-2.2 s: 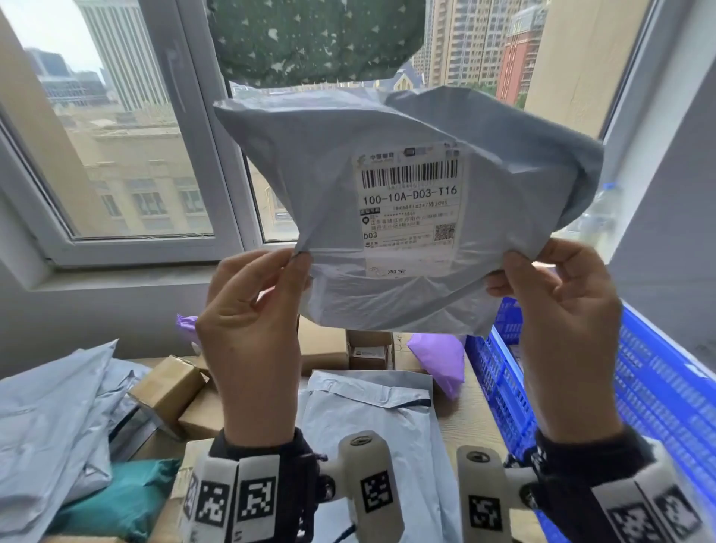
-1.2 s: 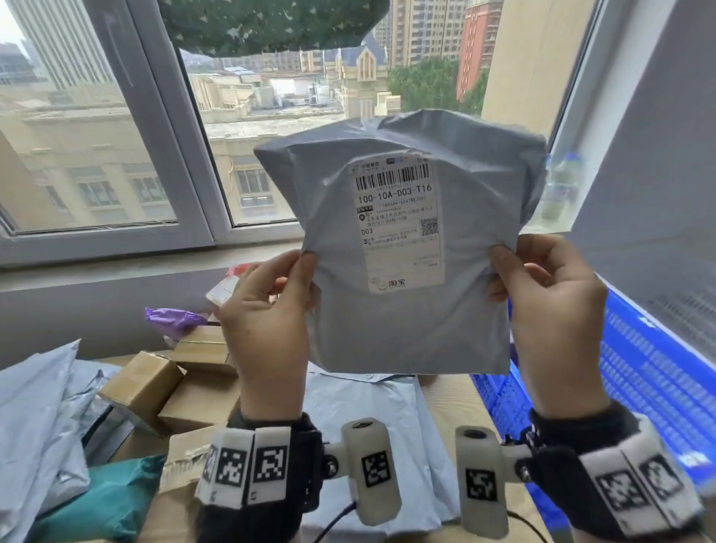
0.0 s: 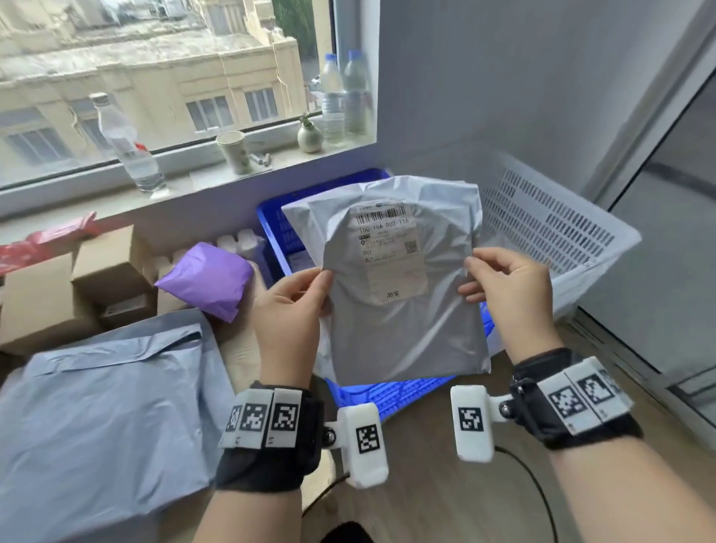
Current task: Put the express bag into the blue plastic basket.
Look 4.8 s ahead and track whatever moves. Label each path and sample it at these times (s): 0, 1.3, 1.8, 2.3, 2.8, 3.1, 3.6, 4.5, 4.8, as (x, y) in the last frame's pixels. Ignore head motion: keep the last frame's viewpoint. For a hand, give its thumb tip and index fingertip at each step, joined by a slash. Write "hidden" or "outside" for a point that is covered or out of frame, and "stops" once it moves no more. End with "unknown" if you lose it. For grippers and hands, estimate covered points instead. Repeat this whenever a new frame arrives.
gray poly mailer with white barcode label: (397, 280) (392, 290) (395, 322) (397, 326) (397, 326) (391, 320) stops
left hand: (326, 274)/(329, 271) (364, 298)/(368, 305) (380, 339)/(381, 347) (383, 343)/(385, 337) (379, 348)/(380, 339) (365, 312)/(360, 289) (324, 275)/(320, 252) (118, 439)/(88, 413) (24, 539)/(8, 501)
right hand: (470, 258)/(470, 251) (423, 279)/(424, 281) (429, 314)/(430, 319) (423, 322)/(407, 322) (424, 325)/(413, 326) (415, 302)/(409, 296) (369, 269)/(370, 259) (202, 371)/(201, 342) (145, 451)/(163, 407)

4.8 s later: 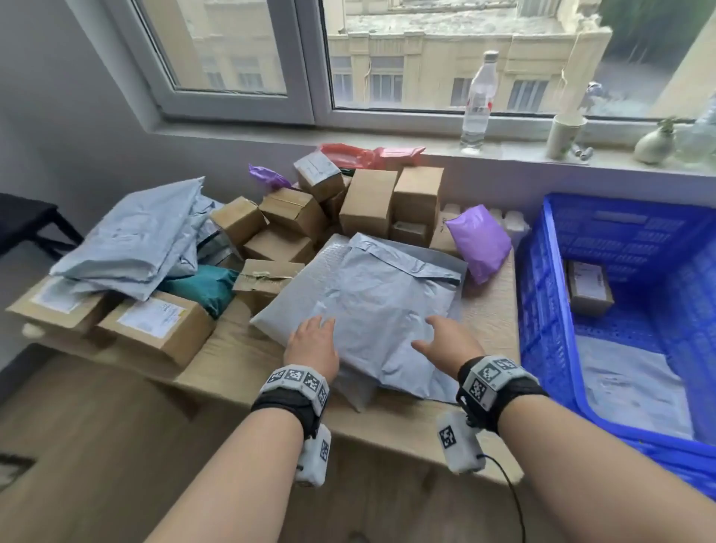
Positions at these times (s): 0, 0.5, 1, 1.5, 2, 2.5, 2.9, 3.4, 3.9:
crinkled gray poly mailer with Taobao label: (386, 311) (386, 311) (391, 296) (377, 233) (375, 271) (382, 304) (385, 312) (383, 310) (372, 278)
left hand: (333, 340)/(332, 312) (311, 343)/(315, 316) (319, 287)/(327, 282) (279, 192)/(277, 187) (303, 193)/(290, 176) (319, 293)/(312, 277) (321, 300)/(327, 286) (329, 306)/(331, 304) (327, 303)/(335, 296)
right hand: (412, 341)/(427, 318) (418, 367)/(428, 357) (424, 319)/(419, 321) (424, 230)/(425, 220) (426, 239)/(419, 244) (410, 289)/(425, 288) (399, 327)/(414, 337) (393, 323)/(409, 334) (370, 320)/(384, 321)

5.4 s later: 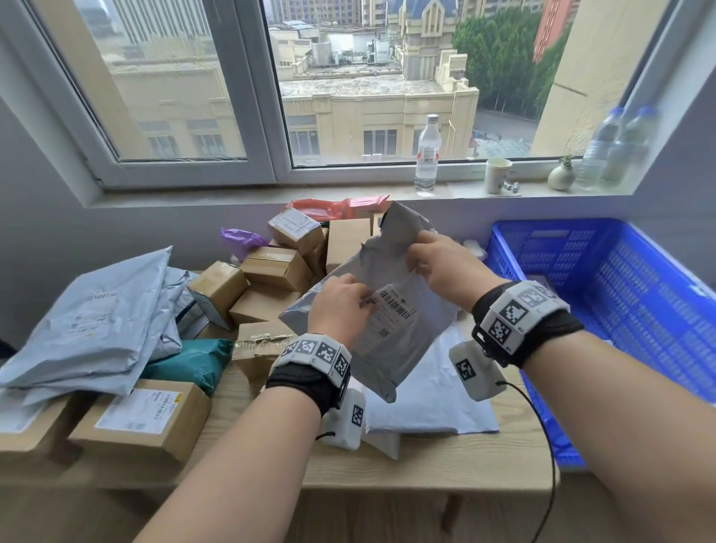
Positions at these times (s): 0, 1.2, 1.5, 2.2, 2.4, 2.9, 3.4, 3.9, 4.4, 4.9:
crinkled gray poly mailer with Taobao label: (386, 305) (388, 307) (389, 295) (404, 218) (403, 216) (416, 203) (416, 205) (453, 275) (685, 356) outside
left hand: (374, 298)/(372, 289) (364, 286)/(347, 275) (351, 265)/(355, 267) (350, 169)/(361, 192) (349, 162)/(361, 186) (361, 152)/(364, 175) (359, 166)/(362, 184) (419, 217)/(423, 227) (613, 303)/(622, 302) (705, 310)/outside
right hand: (423, 266)/(411, 270) (434, 279)/(427, 280) (444, 265)/(438, 265) (470, 194)/(467, 199) (475, 187)/(467, 195) (495, 177)/(487, 186) (497, 176)/(489, 182) (505, 292)/(499, 278) outside outside

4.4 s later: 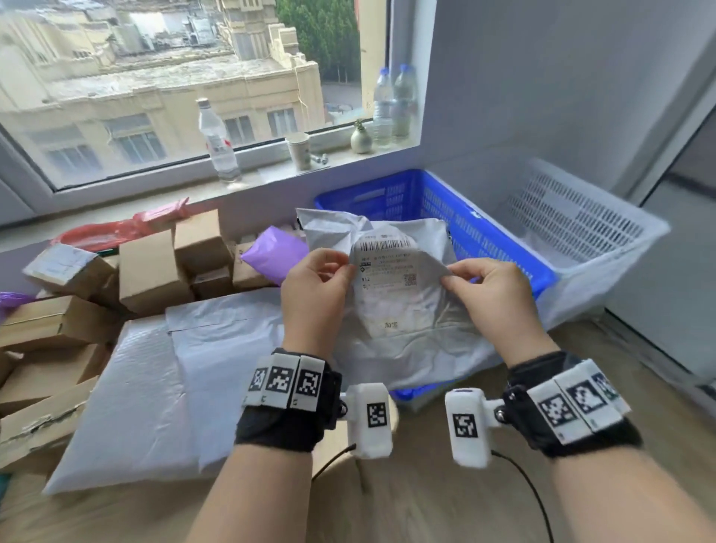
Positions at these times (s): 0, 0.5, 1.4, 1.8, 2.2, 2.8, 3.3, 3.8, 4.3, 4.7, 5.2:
crinkled gray poly mailer with Taobao label: (392, 297) (499, 246) (448, 265) (446, 297) (444, 301) (441, 310) (442, 312) (440, 315) (438, 299) stops
left hand: (354, 262)/(353, 260) (447, 238)/(452, 233) (423, 269)/(429, 272) (429, 312)/(427, 312) (439, 313)/(433, 295) (442, 329)/(430, 303) (448, 336)/(428, 307) (446, 337)/(426, 307) (430, 288)/(414, 268) (411, 260)/(402, 237) (356, 322)/(345, 296)
right hand: (444, 278)/(440, 278) (515, 233)/(510, 230) (465, 262)/(463, 263) (469, 300)/(470, 303) (455, 295)/(449, 290) (458, 304)/(450, 283) (476, 326)/(440, 299) (465, 324)/(436, 300) (448, 275)/(445, 269) (437, 251)/(434, 243) (409, 277)/(401, 268)

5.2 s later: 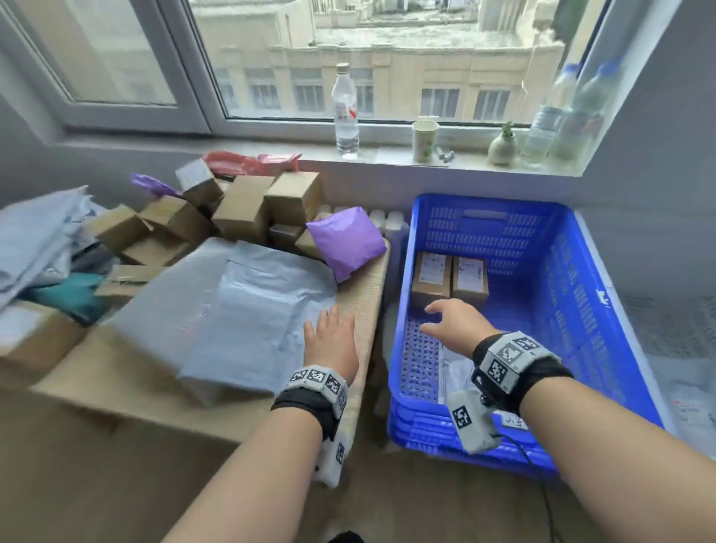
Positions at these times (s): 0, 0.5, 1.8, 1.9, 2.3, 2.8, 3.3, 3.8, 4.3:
flat gray poly mailer with yellow-marked label: (260, 317) (260, 317) (264, 294) (263, 300) (297, 280) (297, 267) (271, 278) (281, 279) (305, 364)
left hand: (339, 339)/(350, 307) (202, 371)/(214, 339) (180, 314)/(169, 316) (181, 286)/(177, 286) (195, 269)/(194, 254) (187, 243)/(202, 235) (220, 245)/(236, 243) (205, 304)/(212, 289) (224, 378)/(231, 367)
right hand: (423, 326)/(428, 310) (282, 352)/(294, 332) (253, 346)/(258, 336) (256, 327)/(260, 318) (282, 251)/(272, 247) (304, 267)/(311, 239) (248, 255)/(253, 259) (314, 287)/(305, 281) (334, 378)/(340, 371)

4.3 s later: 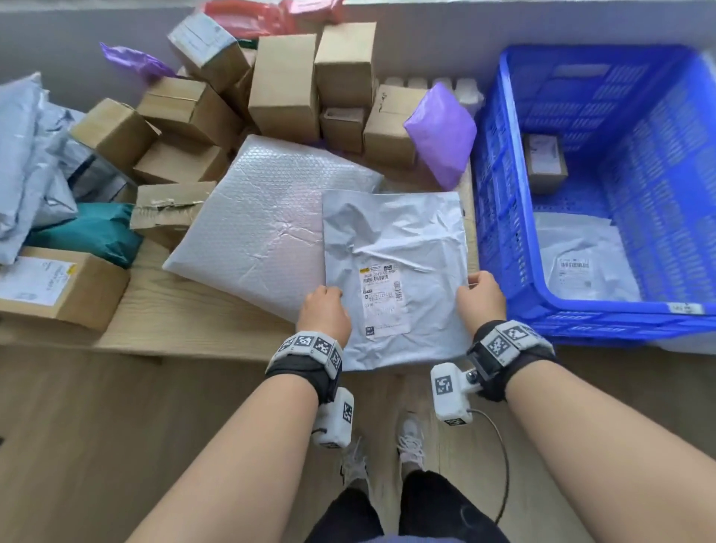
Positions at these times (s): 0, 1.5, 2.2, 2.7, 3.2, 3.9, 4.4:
flat gray poly mailer with yellow-marked label: (397, 278) (402, 259) outside outside outside outside outside
left hand: (339, 305)/(337, 292) (365, 285)/(365, 292) (332, 79)/(333, 86) outside (327, 13)/(332, 15) outside outside
right hand: (467, 289)/(466, 281) (469, 264)/(467, 269) (631, 51)/(617, 64) outside outside outside outside

